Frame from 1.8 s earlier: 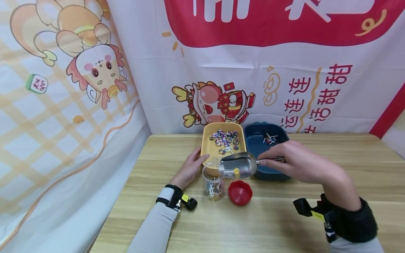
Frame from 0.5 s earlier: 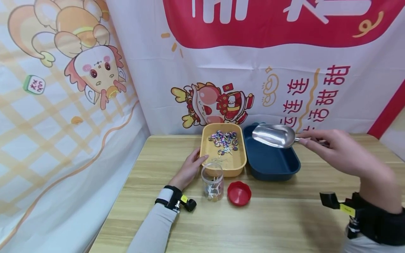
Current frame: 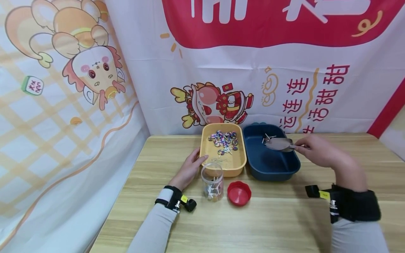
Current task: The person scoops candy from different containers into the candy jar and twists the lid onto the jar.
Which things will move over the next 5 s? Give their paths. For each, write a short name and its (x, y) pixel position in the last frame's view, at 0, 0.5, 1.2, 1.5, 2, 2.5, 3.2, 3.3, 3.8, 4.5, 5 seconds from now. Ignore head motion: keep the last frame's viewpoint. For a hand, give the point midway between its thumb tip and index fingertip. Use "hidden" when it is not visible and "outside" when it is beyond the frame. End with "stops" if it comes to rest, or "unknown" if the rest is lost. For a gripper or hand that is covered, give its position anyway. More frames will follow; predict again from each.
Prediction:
metal scoop: (282, 144) (274, 146) (270, 144) (272, 144) (269, 143) (261, 144) (256, 144) (256, 144) (259, 137) (256, 126) (238, 153)
dark purple lollipop: hidden hidden hidden hidden hidden hidden hidden hidden hidden (258, 131) (241, 158)
right hand: (289, 150) (279, 151) (275, 150) (279, 151) (273, 151) (264, 152) (262, 153) (262, 153) (263, 148) (264, 136) (250, 158)

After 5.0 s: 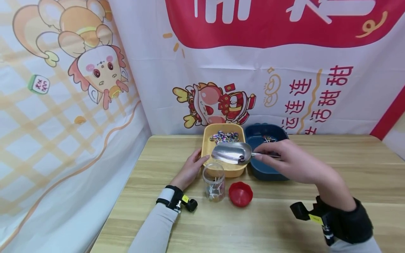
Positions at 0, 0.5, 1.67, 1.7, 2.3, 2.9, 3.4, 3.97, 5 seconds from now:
metal scoop: (239, 153) (241, 166) (284, 140) (285, 141) (280, 150) (271, 144) (269, 142) (260, 144) (263, 135)
dark purple lollipop: (242, 158) (225, 168) hidden hidden hidden hidden hidden hidden hidden
right hand: (250, 158) (252, 168) (292, 144) (292, 145) (284, 152) (275, 151) (275, 151) (265, 152) (268, 145)

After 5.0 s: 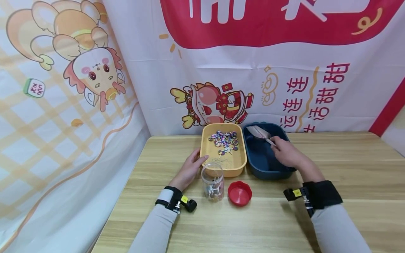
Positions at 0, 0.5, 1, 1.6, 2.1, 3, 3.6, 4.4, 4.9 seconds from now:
metal scoop: (261, 134) (264, 131) (247, 160) (246, 166) (267, 147) (280, 143) (271, 141) (265, 141) (257, 142)
red lollipop: hidden (267, 134) (249, 165) (228, 169) hidden hidden hidden hidden hidden
red lollipop: hidden hidden hidden hidden hidden hidden hidden (257, 137) (247, 137)
right hand: (266, 144) (273, 137) (258, 162) (257, 166) (279, 150) (285, 147) (277, 150) (272, 150) (263, 150)

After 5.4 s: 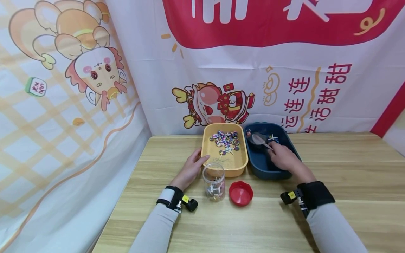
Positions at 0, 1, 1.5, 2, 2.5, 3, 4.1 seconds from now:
metal scoop: (259, 140) (259, 133) (262, 118) (256, 133) (246, 151) (245, 161) (246, 167)
red lollipop: (249, 134) (252, 133) (252, 138) (251, 145) (250, 154) (248, 163) (241, 170)
right hand: (264, 149) (265, 144) (268, 131) (270, 141) (263, 151) (259, 159) (258, 166)

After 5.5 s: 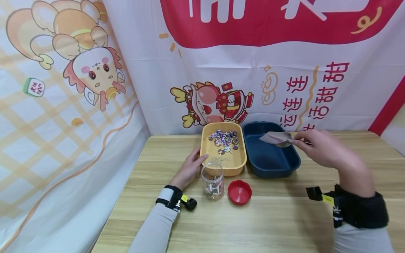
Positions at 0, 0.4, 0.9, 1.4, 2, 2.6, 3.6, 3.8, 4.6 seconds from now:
metal scoop: (280, 139) (285, 143) (280, 146) (274, 143) (269, 141) (259, 142) (259, 137) (260, 137) (252, 135)
right hand: (288, 144) (289, 147) (285, 149) (281, 148) (276, 148) (265, 152) (265, 148) (265, 147) (262, 143)

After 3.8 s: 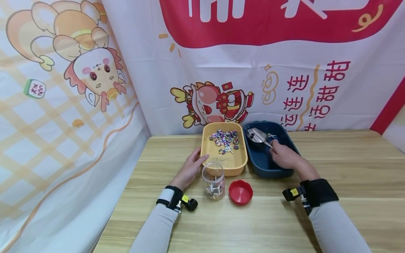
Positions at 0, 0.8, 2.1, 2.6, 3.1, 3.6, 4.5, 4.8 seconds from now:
metal scoop: (260, 136) (252, 135) (239, 164) (259, 142) (280, 138) (277, 140) (274, 139) (272, 139)
right hand: (266, 147) (263, 143) (251, 163) (271, 147) (287, 144) (282, 148) (280, 149) (277, 150)

